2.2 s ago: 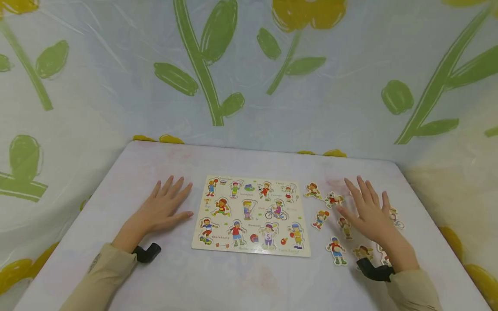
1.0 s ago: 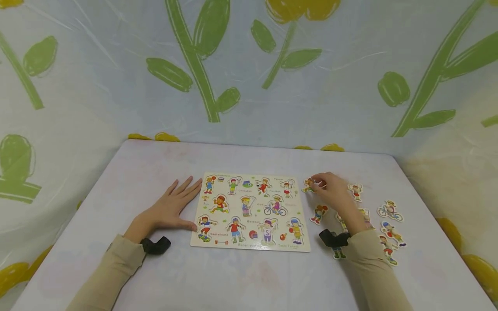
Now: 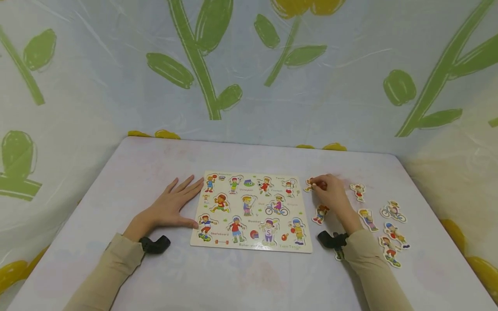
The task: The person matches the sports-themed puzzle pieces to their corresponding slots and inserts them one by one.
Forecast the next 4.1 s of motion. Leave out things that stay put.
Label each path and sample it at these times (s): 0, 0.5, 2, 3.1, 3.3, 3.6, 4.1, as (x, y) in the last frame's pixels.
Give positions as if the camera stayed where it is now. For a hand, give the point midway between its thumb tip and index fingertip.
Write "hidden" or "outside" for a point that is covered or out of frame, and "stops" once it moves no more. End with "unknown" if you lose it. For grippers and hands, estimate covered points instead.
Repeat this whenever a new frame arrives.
running child puzzle piece: (311, 185) (311, 183) (296, 179) (251, 171) (241, 172) (229, 179) (219, 201)
right hand: (320, 184) (321, 184) (307, 181) (260, 173) (250, 174) (238, 181) (227, 198)

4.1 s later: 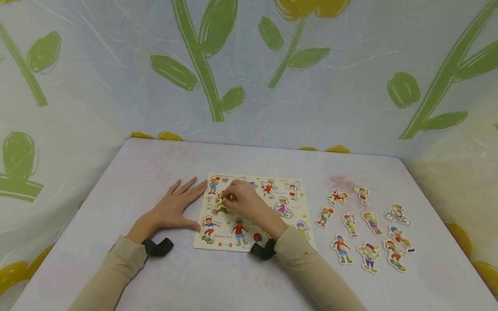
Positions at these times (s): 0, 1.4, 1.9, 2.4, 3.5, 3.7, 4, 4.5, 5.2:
right hand: (231, 200) (229, 206) (231, 204) (258, 199) (325, 204) (328, 214) (329, 218) (330, 217) (329, 210)

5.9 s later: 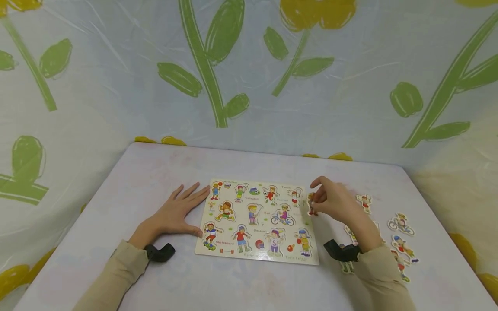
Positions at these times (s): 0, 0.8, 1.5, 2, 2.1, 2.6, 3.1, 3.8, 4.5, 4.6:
basketball player puzzle piece: (313, 204) (286, 188) (259, 177) (233, 173) (229, 174) (217, 183) (216, 189) stops
right hand: (319, 197) (292, 185) (265, 177) (239, 174) (235, 174) (225, 185) (222, 190) stops

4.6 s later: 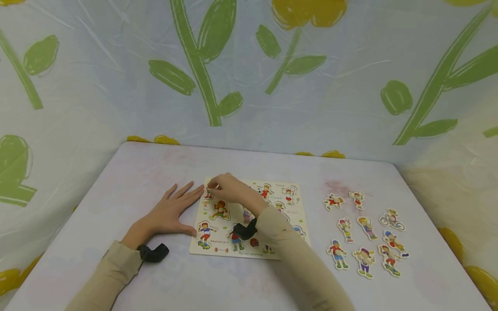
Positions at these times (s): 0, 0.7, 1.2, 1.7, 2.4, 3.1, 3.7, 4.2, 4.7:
soccer player puzzle piece: (334, 202) (334, 202) (334, 202) (334, 202) (333, 202) (331, 201) (323, 191) (311, 188) (301, 190)
right hand: (216, 189) (250, 189) (282, 185) (317, 183) (345, 201) (343, 202) (333, 191) (321, 188) (310, 188)

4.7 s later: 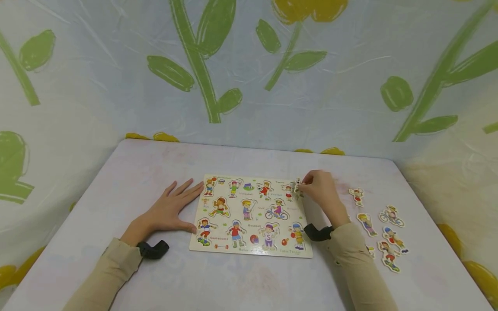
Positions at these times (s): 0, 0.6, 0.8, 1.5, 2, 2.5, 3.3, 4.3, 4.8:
soccer player puzzle piece: (300, 187) (285, 189) (279, 189) (265, 189) stops
right hand: (310, 186) (294, 187) (288, 187) (273, 187) (271, 189) (271, 189) (272, 188) (313, 187) (339, 194)

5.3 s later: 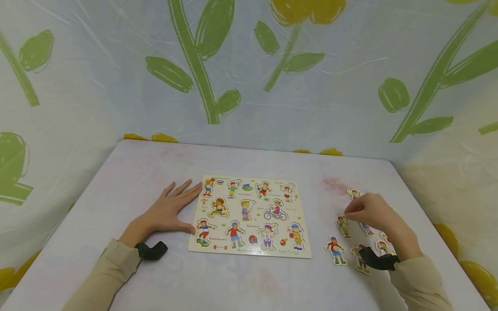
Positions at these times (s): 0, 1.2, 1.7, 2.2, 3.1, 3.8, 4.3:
green-shirted badminton player puzzle piece: (343, 226) (343, 226) (339, 216) (325, 202) (289, 185) (262, 179) (245, 180)
right hand: (353, 217) (350, 227) (346, 216) (332, 204) (296, 186) (269, 180) (252, 179)

